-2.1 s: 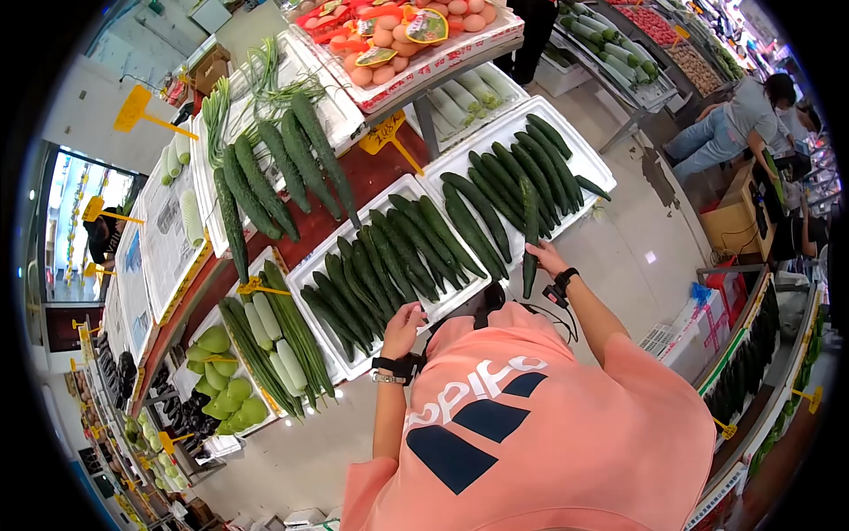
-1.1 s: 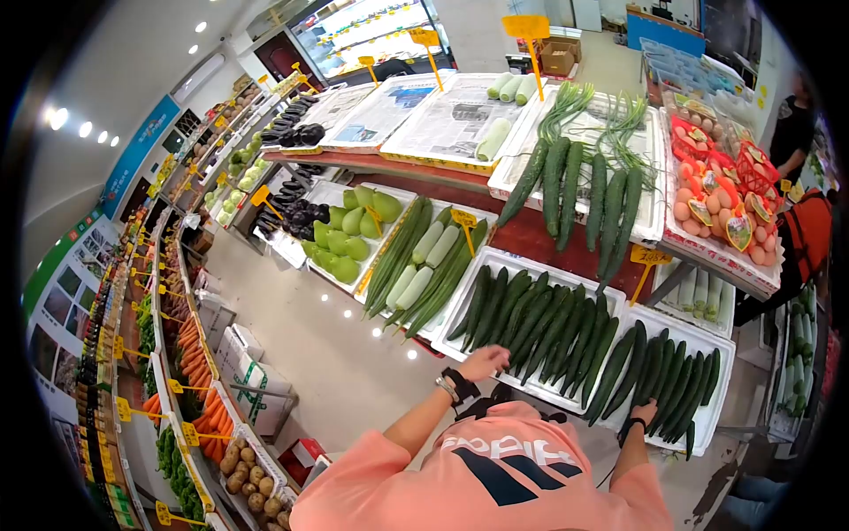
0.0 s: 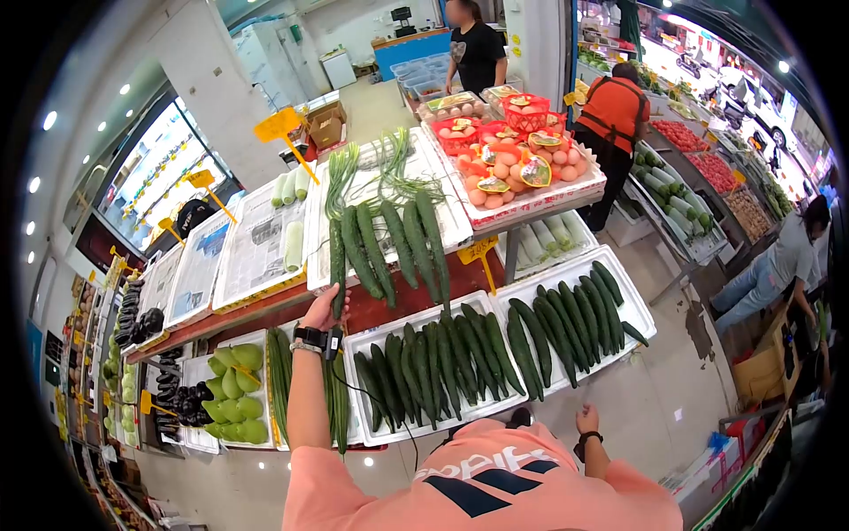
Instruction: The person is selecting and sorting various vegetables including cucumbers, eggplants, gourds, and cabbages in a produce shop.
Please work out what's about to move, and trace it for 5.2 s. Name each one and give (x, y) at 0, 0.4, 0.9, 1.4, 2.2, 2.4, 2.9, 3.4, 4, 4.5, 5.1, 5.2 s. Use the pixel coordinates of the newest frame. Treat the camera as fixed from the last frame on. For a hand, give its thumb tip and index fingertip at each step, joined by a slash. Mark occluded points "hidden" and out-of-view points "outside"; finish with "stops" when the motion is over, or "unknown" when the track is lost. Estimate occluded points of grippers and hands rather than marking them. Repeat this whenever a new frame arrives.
long green cucumber: (337, 263) (328, 266) (404, 284) (583, 328) (548, 327) (545, 326) (551, 337) (551, 337) hidden hidden hidden hidden
long green cucumber: (357, 252) (357, 252) (357, 252) (357, 252) (357, 252) (357, 252) (357, 252) (351, 247) (482, 260) (598, 341) (548, 337) (541, 333)
left hand: (335, 284)/(348, 292) (336, 287)/(344, 292) (428, 364)/(422, 349) (519, 388)/(519, 367) (437, 415)/(434, 410) (413, 388)/(414, 382) (361, 270)/(344, 276) (353, 259)/(360, 268) (477, 336)/(478, 311) (549, 393)/(554, 370) (443, 404)/(441, 398) (433, 407)/(431, 401)
right hand: (576, 413)/(585, 404) (578, 411)/(585, 404) (517, 355)/(514, 339) (564, 357)/(571, 342) (552, 351)/(564, 344) (552, 356)/(563, 343) (571, 388)/(578, 377) (581, 402)/(589, 392) (538, 347)/(534, 316) (588, 356)/(581, 346) (550, 357)/(563, 346) (541, 353)/(554, 341)

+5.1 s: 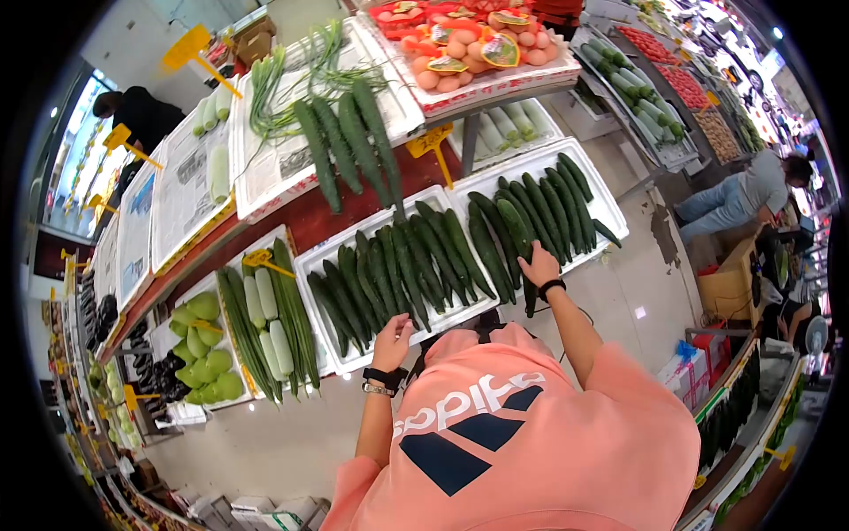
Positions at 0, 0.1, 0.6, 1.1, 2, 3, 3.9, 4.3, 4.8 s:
long green cucumber: (519, 236) (509, 231) (491, 223) (494, 238) (494, 238) (494, 238) (494, 238) hidden hidden
long green cucumber: (318, 154) (318, 154) (318, 154) (318, 154) (287, 194) (405, 259) (418, 262) hidden hidden
long green cucumber: (379, 142) (379, 142) (379, 142) (379, 142) (379, 142) (379, 142) (379, 142) (379, 142) (399, 134)
left hand: (410, 324)/(407, 316) (399, 329)/(397, 321) (391, 334)/(386, 327) (317, 186)/(310, 187) (297, 227)/(296, 210) (435, 285)/(416, 270) (416, 320)/(419, 325) (394, 344)/(396, 342) (366, 381)/(372, 377)
right hand: (521, 258)/(535, 246) (510, 253)/(524, 240) (499, 250)/(508, 242) (530, 265)/(539, 258) (555, 285)/(562, 277) (561, 295)/(563, 287) (559, 224)/(558, 205) (383, 157)/(398, 147) (417, 130)/(418, 148)

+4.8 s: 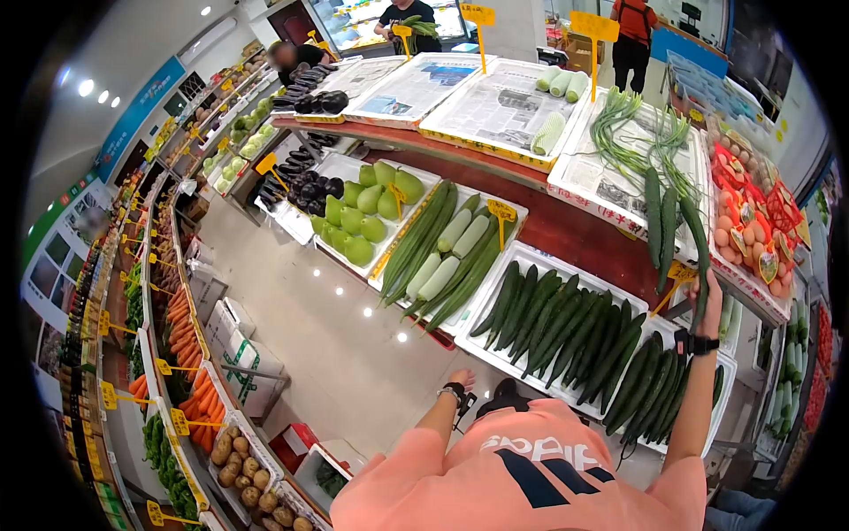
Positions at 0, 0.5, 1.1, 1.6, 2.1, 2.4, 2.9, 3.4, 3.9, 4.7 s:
long green cucumber: (699, 259) (701, 376) (643, 389) (637, 369) (631, 374) stops
long green cucumber: (653, 215) (653, 215) (653, 215) (653, 215) (653, 215) (653, 214) (643, 217) (548, 299) (529, 310) (529, 305)
left hand: (468, 368)/(472, 370) (487, 364)/(489, 367) (507, 356)/(506, 357) (528, 335)/(528, 336) (645, 225)/(649, 245) (657, 228)/(655, 241) (638, 237)/(633, 240) (529, 344)/(528, 331) (518, 347)/(509, 335) (510, 353)/(507, 343)
right hand: (711, 269)/(701, 280) (692, 421)/(695, 400) (647, 394)/(650, 386) (614, 406)/(636, 396) (620, 420)/(633, 412) (626, 430)/(639, 423) (630, 423)/(644, 416) (658, 370)/(666, 359) (675, 267)/(666, 258) (649, 276)/(638, 270)

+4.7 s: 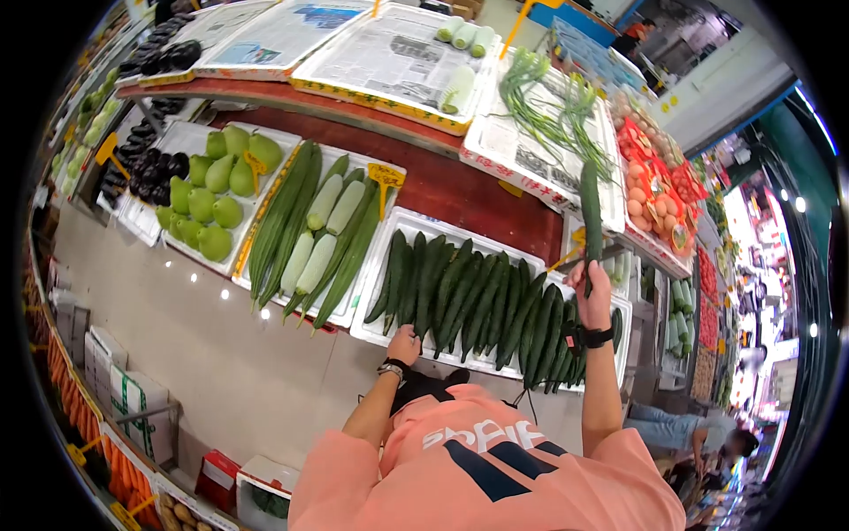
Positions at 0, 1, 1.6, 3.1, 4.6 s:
long green cucumber: (590, 220) (475, 333) (411, 285) hidden hidden
left hand: (419, 337)/(412, 326) (482, 354)/(477, 356) (414, 310)/(400, 302) (179, 419)/(183, 419) (86, 235)/(89, 237)
right hand: (596, 261)/(579, 252) (492, 419)/(494, 402) (501, 477)/(502, 472) (230, 396)/(233, 389) (107, 211)/(116, 201)

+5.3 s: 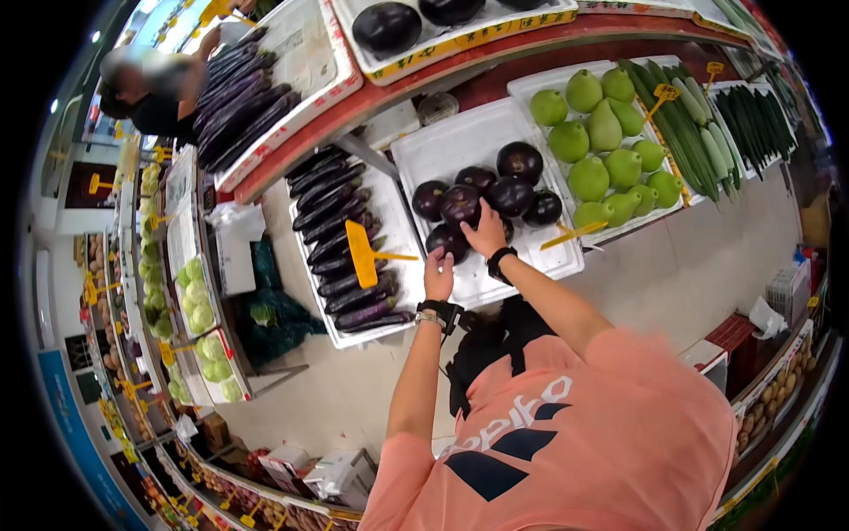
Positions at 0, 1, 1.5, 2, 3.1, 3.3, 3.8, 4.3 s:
round purple eggplant: (460, 206) (452, 221) (461, 286) stops
round dark eggplant: (509, 196) (509, 196) (509, 196) (509, 196) (481, 214) (455, 250) (469, 261) (509, 275)
left hand: (450, 255)/(442, 249) (442, 225)/(432, 215) (462, 304)/(441, 287) (453, 284)/(437, 268) (446, 215)/(470, 214) (420, 241)/(453, 233) (466, 280)/(456, 243) (508, 297)/(499, 251)
right hand: (462, 226)/(484, 197) (457, 248)/(476, 209) (462, 302)/(473, 267) (478, 277)/(486, 255) (478, 230)/(463, 212) (456, 275)/(444, 254) (473, 280)/(481, 233) (514, 297)/(521, 251)

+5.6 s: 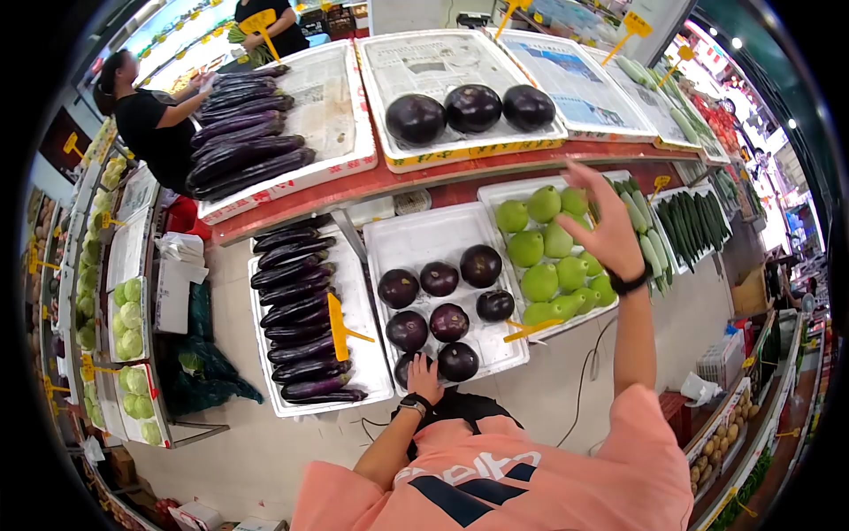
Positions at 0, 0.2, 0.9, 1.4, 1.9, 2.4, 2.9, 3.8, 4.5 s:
round dark eggplant: (415, 119) (415, 119) (409, 119) (510, 142) (536, 396) (501, 351) (500, 346) (499, 349) (510, 346)
right hand: (564, 218)/(573, 166) (436, 156)/(432, 90) (404, 99)/(423, 98) (568, 160)/(505, 134) (569, 399)/(536, 383) (492, 361)/(514, 341) (498, 347)/(511, 337) (496, 338)/(512, 340) (497, 361)/(518, 333)

